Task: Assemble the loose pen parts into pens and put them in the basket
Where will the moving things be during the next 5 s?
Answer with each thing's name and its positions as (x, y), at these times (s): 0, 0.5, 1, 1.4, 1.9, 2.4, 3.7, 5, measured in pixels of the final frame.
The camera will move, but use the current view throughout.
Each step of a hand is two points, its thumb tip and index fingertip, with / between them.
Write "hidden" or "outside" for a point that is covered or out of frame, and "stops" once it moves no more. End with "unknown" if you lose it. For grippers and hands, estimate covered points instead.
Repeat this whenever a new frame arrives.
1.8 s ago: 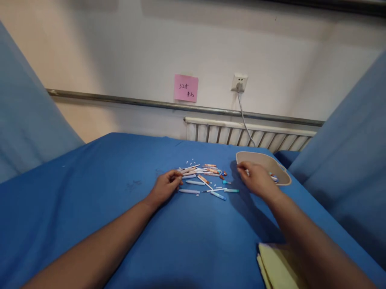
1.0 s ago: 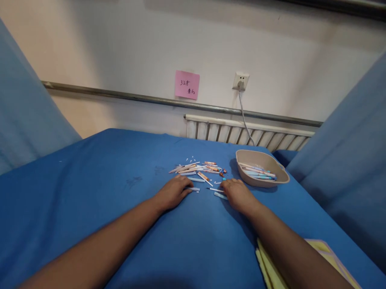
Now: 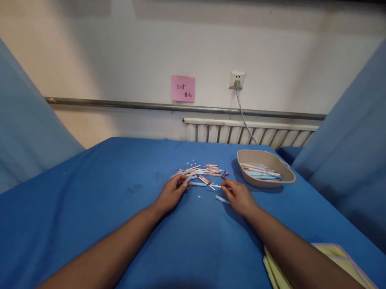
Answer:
pale lavender-blue pen barrel: (186, 181) (196, 177) (195, 180) stops
left hand: (189, 182)/(191, 181) (198, 179)/(198, 180) (198, 184)/(197, 184) (199, 184)/(197, 184) (199, 182)/(197, 184) (201, 185)/(199, 187) (202, 187)/(200, 188) (204, 186)/(201, 187)

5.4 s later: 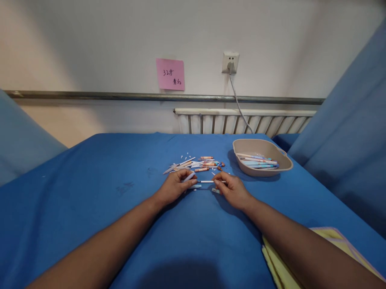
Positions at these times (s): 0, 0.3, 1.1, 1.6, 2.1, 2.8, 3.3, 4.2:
pale lavender-blue pen barrel: (189, 177) (190, 178) (191, 180) (191, 183) (201, 192) (199, 187) (198, 188) (201, 194)
white pen refill: (210, 181) (209, 182) (213, 178) (212, 181) (212, 190) (207, 182) (208, 184) hidden
short blue pen upper barrel: (216, 191) (216, 191) (216, 191) (216, 191) (216, 191) (216, 190) (220, 180) (215, 190)
left hand: (198, 181)/(196, 181) (201, 182)/(197, 182) (197, 180)/(199, 183) (198, 184)/(201, 185) (208, 195)/(210, 197) (205, 187)/(205, 186) (206, 190)/(205, 187) (209, 196)/(211, 194)
right hand: (215, 182)/(213, 184) (213, 185)/(211, 185) (216, 180)/(215, 181) (216, 182)/(213, 183) (208, 197)/(203, 179) (221, 193)/(218, 190) (221, 177)/(219, 180) (213, 191)/(212, 192)

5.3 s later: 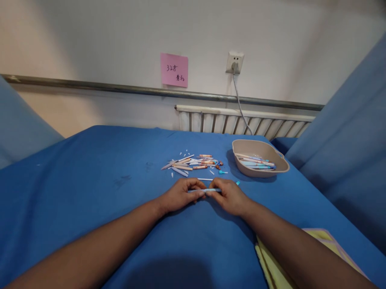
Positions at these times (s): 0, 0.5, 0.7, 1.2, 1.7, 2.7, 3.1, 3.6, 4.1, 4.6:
pale lavender-blue pen barrel: (195, 191) (196, 189) (201, 185) (205, 189) (205, 191) (186, 181) (189, 173) (190, 176) (200, 184) (202, 184)
short blue pen upper barrel: (212, 190) (207, 189) (213, 181) (214, 183) (215, 184) (195, 165) (193, 165) (195, 170) (208, 180) (210, 180)
left hand: (206, 194)/(207, 193) (206, 191)/(205, 191) (205, 188)/(206, 190) (209, 193)/(209, 195) (209, 191)/(207, 196) (193, 169)/(196, 174) (196, 172)/(193, 177) (197, 176)/(197, 182) (205, 188)/(203, 195) (204, 186)/(204, 194)
right hand: (208, 193)/(211, 194) (207, 189)/(209, 190) (205, 188)/(207, 182) (204, 192)/(208, 190) (201, 190)/(207, 192) (217, 178)/(213, 170) (218, 175)/(217, 173) (213, 170)/(209, 168) (220, 170)/(217, 172) (221, 171)/(217, 173)

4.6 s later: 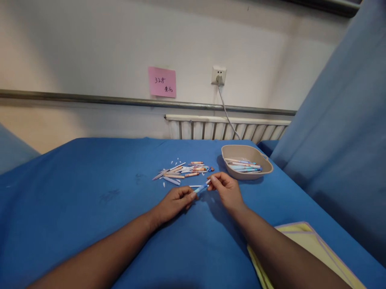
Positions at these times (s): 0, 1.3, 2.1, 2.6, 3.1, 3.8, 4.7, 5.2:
short blue pen upper barrel: (202, 188) (201, 190) (197, 181) stops
small white pen plunger: (209, 182) hidden (201, 175) (206, 179) (205, 179) (205, 178) hidden hidden
right hand: (211, 178)/(208, 180) (207, 182)/(207, 186) (219, 184)/(214, 179) (218, 172)/(217, 174) (216, 183)/(216, 183) (214, 170)/(215, 171) (208, 176)/(212, 175) (210, 172)/(209, 172)

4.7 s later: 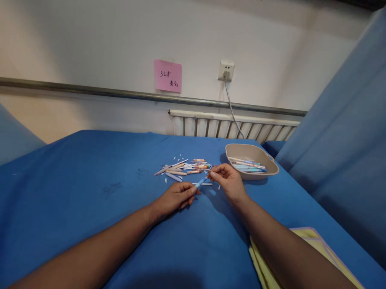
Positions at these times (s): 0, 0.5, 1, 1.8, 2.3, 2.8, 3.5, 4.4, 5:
pale lavender-blue pen barrel: (195, 186) (195, 187) (217, 158) (251, 162) hidden hidden hidden hidden hidden
light blue pen barrel: hidden hidden (182, 188) (182, 188) (182, 188) (182, 188) (182, 188) (170, 172) (162, 173)
white pen refill: (204, 184) (204, 184) (204, 184) hidden hidden (219, 179) (194, 189) (202, 174) (201, 184)
short blue pen upper barrel: (201, 181) (201, 180) (223, 151) (258, 162) hidden hidden hidden hidden hidden
brown pen topper: (210, 173) (209, 172) (232, 144) (267, 162) (266, 167) (266, 172) stops
left hand: (198, 188)/(200, 196) (199, 186)/(200, 192) (223, 161)/(221, 163) (253, 164)/(250, 164) (253, 164)/(250, 163) (185, 170)/(182, 171) (164, 173)/(164, 174) (173, 176)/(174, 177) (168, 174)/(166, 171)
right hand: (211, 173)/(215, 173) (213, 170)/(212, 169) (198, 189)/(196, 191) (196, 191)/(190, 186) (197, 193)/(188, 188) (203, 184)/(200, 186) (206, 192)/(201, 187) (213, 178)/(211, 181) (210, 178)/(210, 181)

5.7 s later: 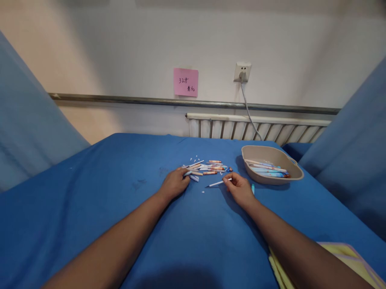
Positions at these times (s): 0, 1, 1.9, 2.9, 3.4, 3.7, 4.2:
light blue pen barrel: (187, 173) (199, 186) (206, 196) (189, 173) hidden hidden hidden
white pen refill: (217, 184) (219, 179) (215, 193) (220, 182) stops
left hand: (190, 176)/(194, 173) (205, 188)/(204, 195) (215, 199)/(214, 205) (192, 177)/(195, 173) (196, 175)/(193, 176) unknown
right hand: (224, 179)/(224, 182) (230, 172)/(228, 177) (214, 190)/(209, 197) (232, 170)/(227, 179) stops

